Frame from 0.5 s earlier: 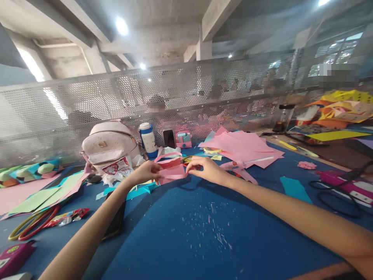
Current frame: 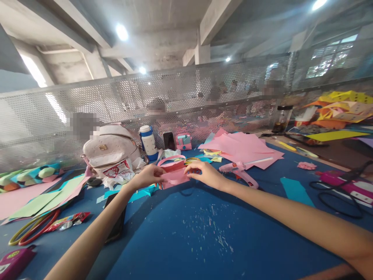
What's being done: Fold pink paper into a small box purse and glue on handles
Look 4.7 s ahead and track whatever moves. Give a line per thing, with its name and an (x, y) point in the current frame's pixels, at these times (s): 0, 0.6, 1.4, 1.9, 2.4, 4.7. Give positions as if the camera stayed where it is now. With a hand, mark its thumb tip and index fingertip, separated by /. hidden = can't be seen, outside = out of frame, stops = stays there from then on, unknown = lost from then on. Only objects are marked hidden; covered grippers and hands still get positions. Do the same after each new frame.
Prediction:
pink paper strip: (176, 180) (177, 181) (178, 182) (175, 180) (174, 185) (177, 196)
left hand: (170, 182)/(167, 182) (172, 183)/(172, 184) (172, 184)/(170, 185) (164, 182)/(163, 183) (166, 181)/(164, 182) (179, 237)/(193, 219)
right hand: (188, 175)/(186, 174) (187, 178)/(191, 170) (190, 177)/(187, 170) (191, 175)/(188, 176) (186, 183)/(184, 185) (186, 202)/(185, 206)

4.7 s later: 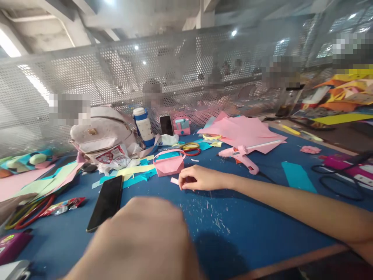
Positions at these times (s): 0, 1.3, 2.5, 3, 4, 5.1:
pink paper strip: (175, 181) (202, 209) (179, 176) (181, 179) (180, 188) (176, 180)
left hand: (176, 226)/(192, 207) (181, 185)/(173, 201) (173, 177)/(171, 174) (174, 179)/(174, 180) (182, 189)/(180, 189) (155, 174)/(158, 162)
right hand: (184, 187)/(183, 190) (192, 167)/(192, 171) (188, 162)/(191, 175) (186, 176)/(195, 185) (183, 189)/(189, 193) (186, 181)/(185, 182)

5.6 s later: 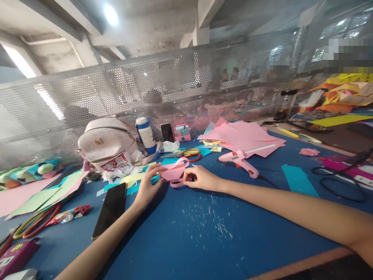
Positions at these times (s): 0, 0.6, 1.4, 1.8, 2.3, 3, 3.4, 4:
pink paper box purse: (173, 171) (173, 175) (176, 174) (177, 173) (177, 175) (179, 175) (179, 180) (180, 181)
left hand: (164, 178)/(168, 169) (164, 174)/(166, 171) (173, 184)/(171, 172) (174, 180)/(173, 169) (173, 178)/(174, 173) (178, 181)/(177, 172) (172, 177)/(171, 168) (179, 183)/(177, 186)
right hand: (187, 183)/(186, 184) (186, 185)/(185, 186) (187, 186)/(186, 187) (187, 184)/(187, 184) (188, 179)/(187, 180) (189, 177)/(187, 177) (189, 176)/(189, 177) (184, 186)/(185, 185)

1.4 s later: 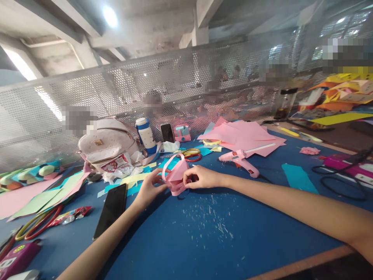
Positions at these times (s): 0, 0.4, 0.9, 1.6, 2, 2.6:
pink paper box purse: (176, 174) (177, 173) (177, 175) (179, 175) (179, 180) (180, 181)
left hand: (173, 184)/(171, 172) (175, 180)/(173, 169) (173, 178)/(174, 173) (178, 181)/(177, 172) (172, 177)/(171, 168) (179, 183)/(177, 186)
right hand: (187, 186)/(187, 187) (187, 184)/(187, 184) (188, 179)/(187, 180) (189, 177)/(187, 177) (189, 175)/(189, 177) (185, 186)/(185, 185)

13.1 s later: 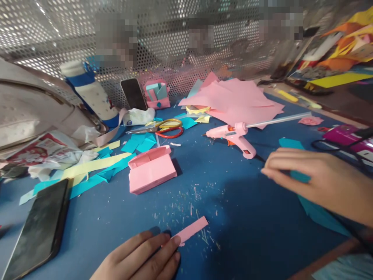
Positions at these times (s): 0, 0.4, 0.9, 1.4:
pink paper strip: (190, 231) (189, 222) (179, 206) (175, 204)
pink hot glue gun: (233, 135) (232, 135) (247, 148) hidden
left hand: (162, 269)/(178, 253) outside/(176, 252) (161, 249)/(174, 225) (160, 243)/(172, 219)
right hand: (262, 173)/(270, 178) (240, 153)/(237, 142) (237, 162)/(243, 165) unknown

